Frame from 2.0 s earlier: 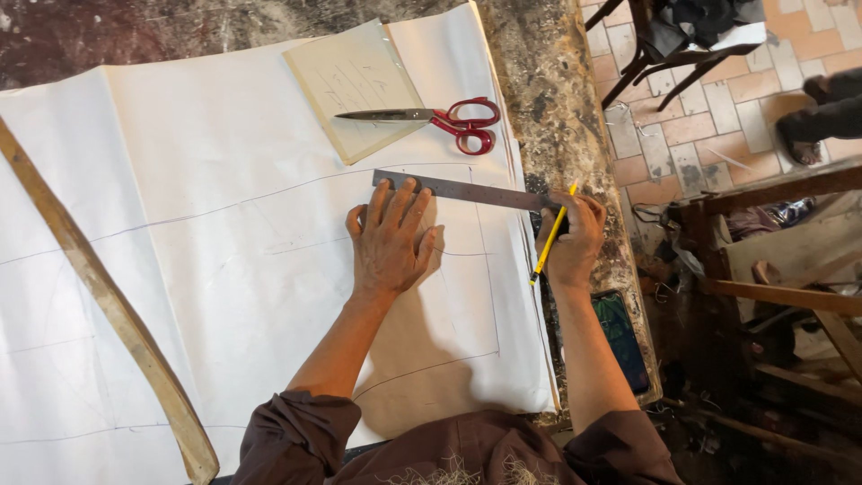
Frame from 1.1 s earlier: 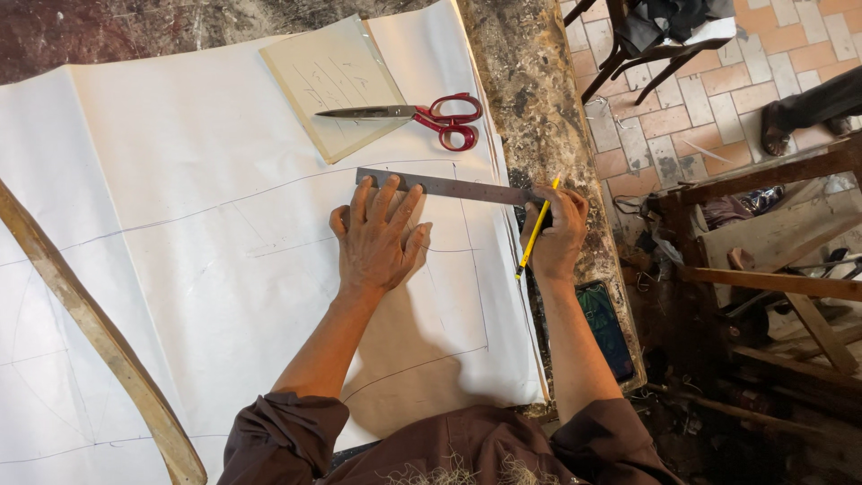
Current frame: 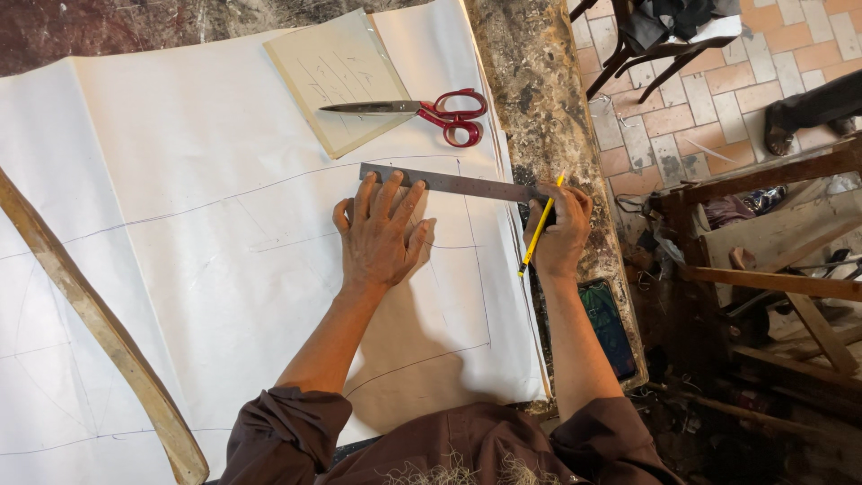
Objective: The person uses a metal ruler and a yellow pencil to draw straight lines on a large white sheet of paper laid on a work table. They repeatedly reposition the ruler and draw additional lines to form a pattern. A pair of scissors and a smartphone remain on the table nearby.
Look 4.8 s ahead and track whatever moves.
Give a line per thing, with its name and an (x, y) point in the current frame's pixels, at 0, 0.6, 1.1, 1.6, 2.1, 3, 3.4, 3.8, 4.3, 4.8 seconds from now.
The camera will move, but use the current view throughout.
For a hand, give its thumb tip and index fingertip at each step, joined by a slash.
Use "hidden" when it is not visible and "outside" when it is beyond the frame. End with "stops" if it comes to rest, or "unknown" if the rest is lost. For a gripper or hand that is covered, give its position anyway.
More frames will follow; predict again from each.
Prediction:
metal ruler: (458, 185) (448, 185) (449, 184) (449, 185) (442, 185) stops
yellow pencil: (541, 225) (538, 225) (539, 225) (538, 225) (536, 227) (535, 229) (535, 227) (541, 224) (462, 151) (492, 210)
right hand: (537, 201)/(541, 187) (526, 202)/(534, 190) (529, 200)/(534, 189) (528, 200)/(534, 188) (521, 202)/(526, 190) (520, 204)/(527, 191) (520, 203)/(527, 190) (526, 201)/(531, 186) (417, 148)/(414, 142) (485, 200)/(485, 183)

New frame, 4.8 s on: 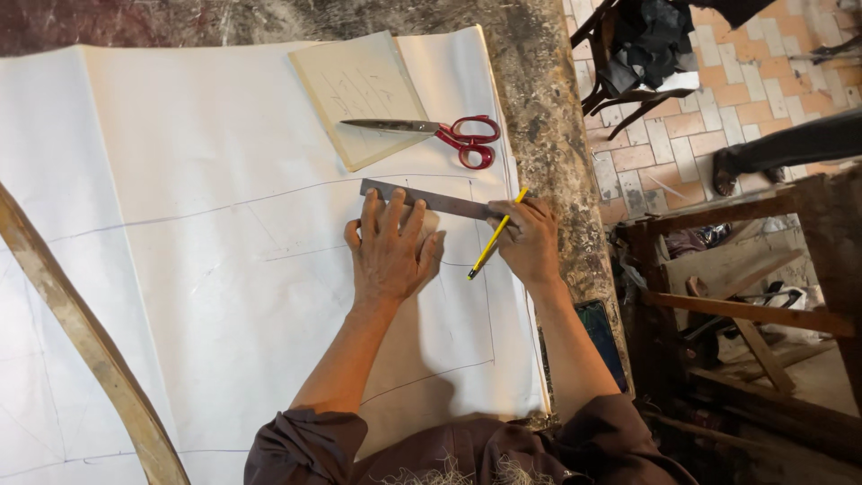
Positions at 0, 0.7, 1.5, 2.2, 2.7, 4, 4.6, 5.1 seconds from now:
yellow pencil: (498, 232) (513, 237) (515, 247) (514, 250) (558, 189) (484, 185) (505, 178) (501, 183)
right hand: (491, 222)/(493, 206) (514, 242)/(506, 219) (522, 247)/(505, 234) (521, 246)/(508, 238) (517, 180)/(509, 179) (485, 159)/(445, 158) (505, 147)/(472, 152) (488, 153)/(466, 155)

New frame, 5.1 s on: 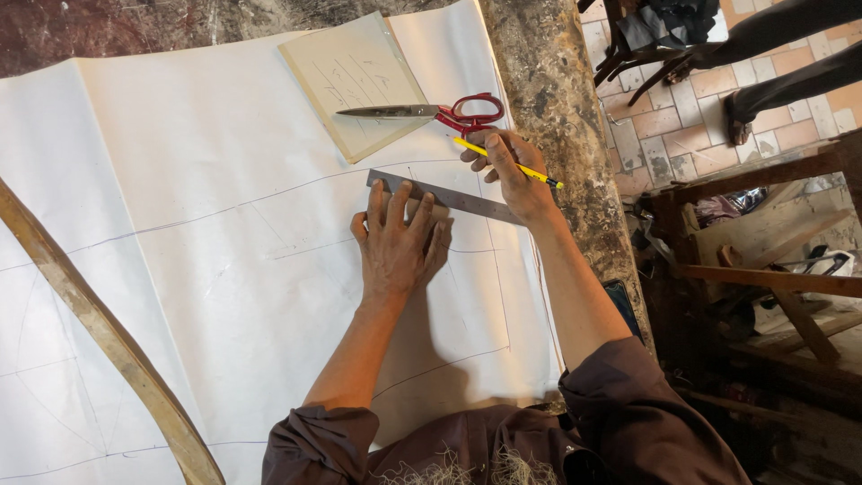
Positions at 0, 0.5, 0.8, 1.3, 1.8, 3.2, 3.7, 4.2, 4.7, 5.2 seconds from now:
metal ruler: (461, 201) (466, 204) (467, 203) (467, 204) (465, 204) (469, 203) (412, 258) (395, 280) (421, 325) (417, 353)
yellow pencil: (506, 162) (457, 168) (430, 162) (450, 162) (525, 189) (525, 181) (562, 361) (517, 400) (506, 434) (467, 422)
left hand: (433, 225)/(428, 197) (436, 226)/(426, 195) (437, 226)/(425, 192) (437, 226)/(425, 197) (434, 229)/(424, 198) (444, 220)/(433, 183) (365, 318)/(352, 298) (344, 353)/(330, 328) (353, 374)/(353, 359) (400, 285)/(388, 257)
right hand: (490, 131)/(469, 135) (422, 167)/(417, 162) (398, 166)/(395, 164) (422, 176)/(422, 169) (497, 200)/(495, 192) (495, 187)/(494, 178) (543, 350)/(537, 330) (491, 393)/(490, 375) (483, 414)/(492, 394) (438, 413)/(448, 388)

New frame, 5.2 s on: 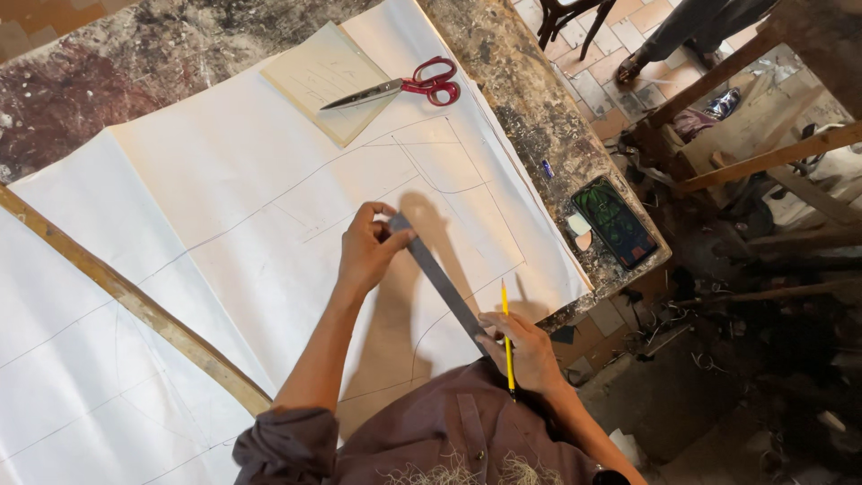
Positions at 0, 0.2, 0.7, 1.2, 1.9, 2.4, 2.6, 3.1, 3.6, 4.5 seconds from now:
metal ruler: (446, 288) (451, 268) (453, 260) (454, 259) (455, 262) (455, 263) (455, 264) (455, 263) (454, 263) (408, 274)
yellow pencil: (508, 338) (503, 329) (511, 328) (523, 326) (487, 259) (480, 255) (479, 258) (480, 266) (477, 268) (443, 321)
left hand: (413, 231)/(397, 212) (427, 203)/(408, 185) (442, 251)/(411, 199) (447, 258)/(412, 201) (444, 256)/(411, 201) (442, 259)/(411, 203) (443, 260)/(411, 203) (446, 263)/(412, 208) (447, 260)/(412, 210) (403, 270)/(360, 227)
right hand: (481, 340)/(483, 315) (475, 335)/(485, 306) (481, 322)/(493, 307) (497, 315)/(504, 301) (458, 238)/(457, 228) (453, 239)/(455, 226) (454, 238)/(458, 230) (455, 247)/(461, 241) (454, 247)/(460, 241) (428, 313)/(424, 289)

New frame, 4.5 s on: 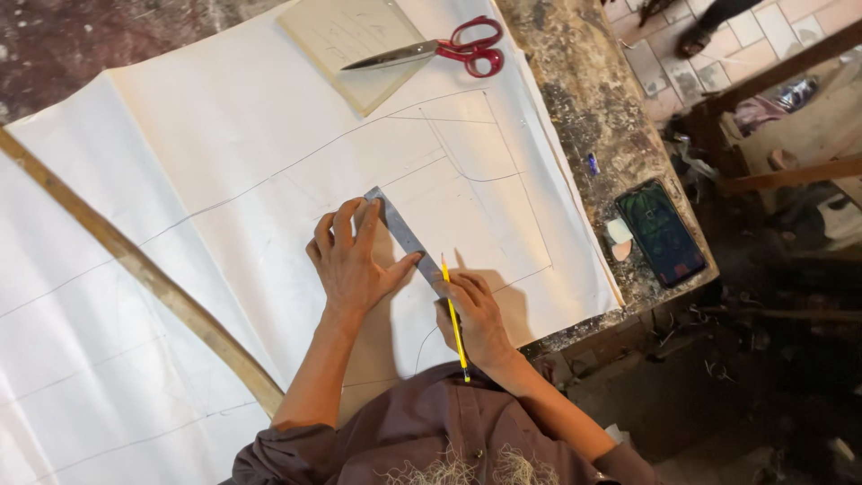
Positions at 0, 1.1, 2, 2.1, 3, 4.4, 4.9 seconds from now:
metal ruler: (423, 263) (420, 274) (415, 273) (415, 272) (402, 275) (433, 219) (432, 220)
yellow pencil: (455, 318) (468, 279) (447, 277) (447, 277) (438, 314) (524, 205) (526, 204)
left hand: (418, 257)/(375, 206) (411, 267)/(373, 210) (414, 280)/(379, 217) (416, 280)/(379, 217) (390, 267)/(376, 226) (384, 258)/(370, 246) (379, 257)/(370, 242)
right hand: (440, 307)/(438, 282) (447, 255)/(438, 237) (417, 249)/(417, 241) (419, 249)/(419, 240) (425, 325)/(428, 296) (510, 191)/(515, 180) (512, 192)/(517, 183)

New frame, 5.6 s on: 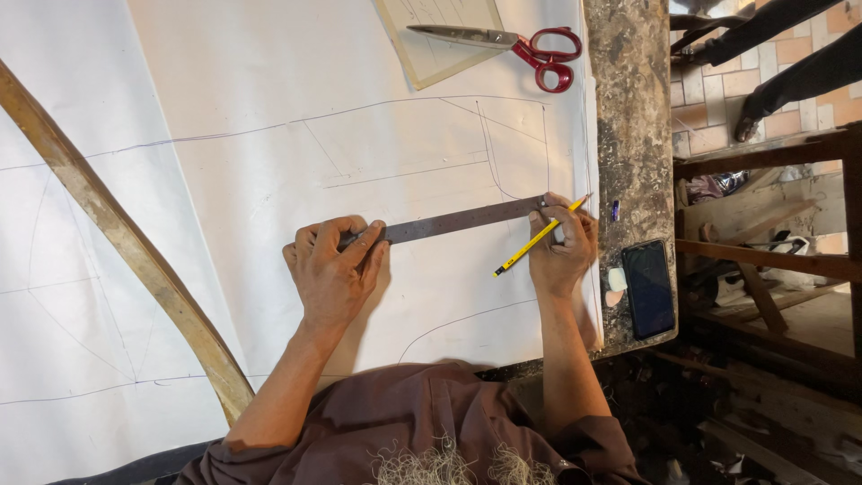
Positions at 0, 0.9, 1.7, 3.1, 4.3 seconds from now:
metal ruler: (444, 224) (445, 223) (445, 223) (446, 219) (424, 233)
yellow pencil: (543, 234) (544, 235) (543, 233) (405, 209) (520, 248)
left hand: (386, 245)/(383, 228) (386, 245)/(381, 227) (386, 242)/(390, 228) (454, 295)/(405, 233) (419, 296)/(382, 248)
right hand: (533, 216)/(542, 211) (535, 218)/(544, 213) (534, 217)/(544, 211) (361, 226)/(366, 222) (510, 233)/(511, 217)

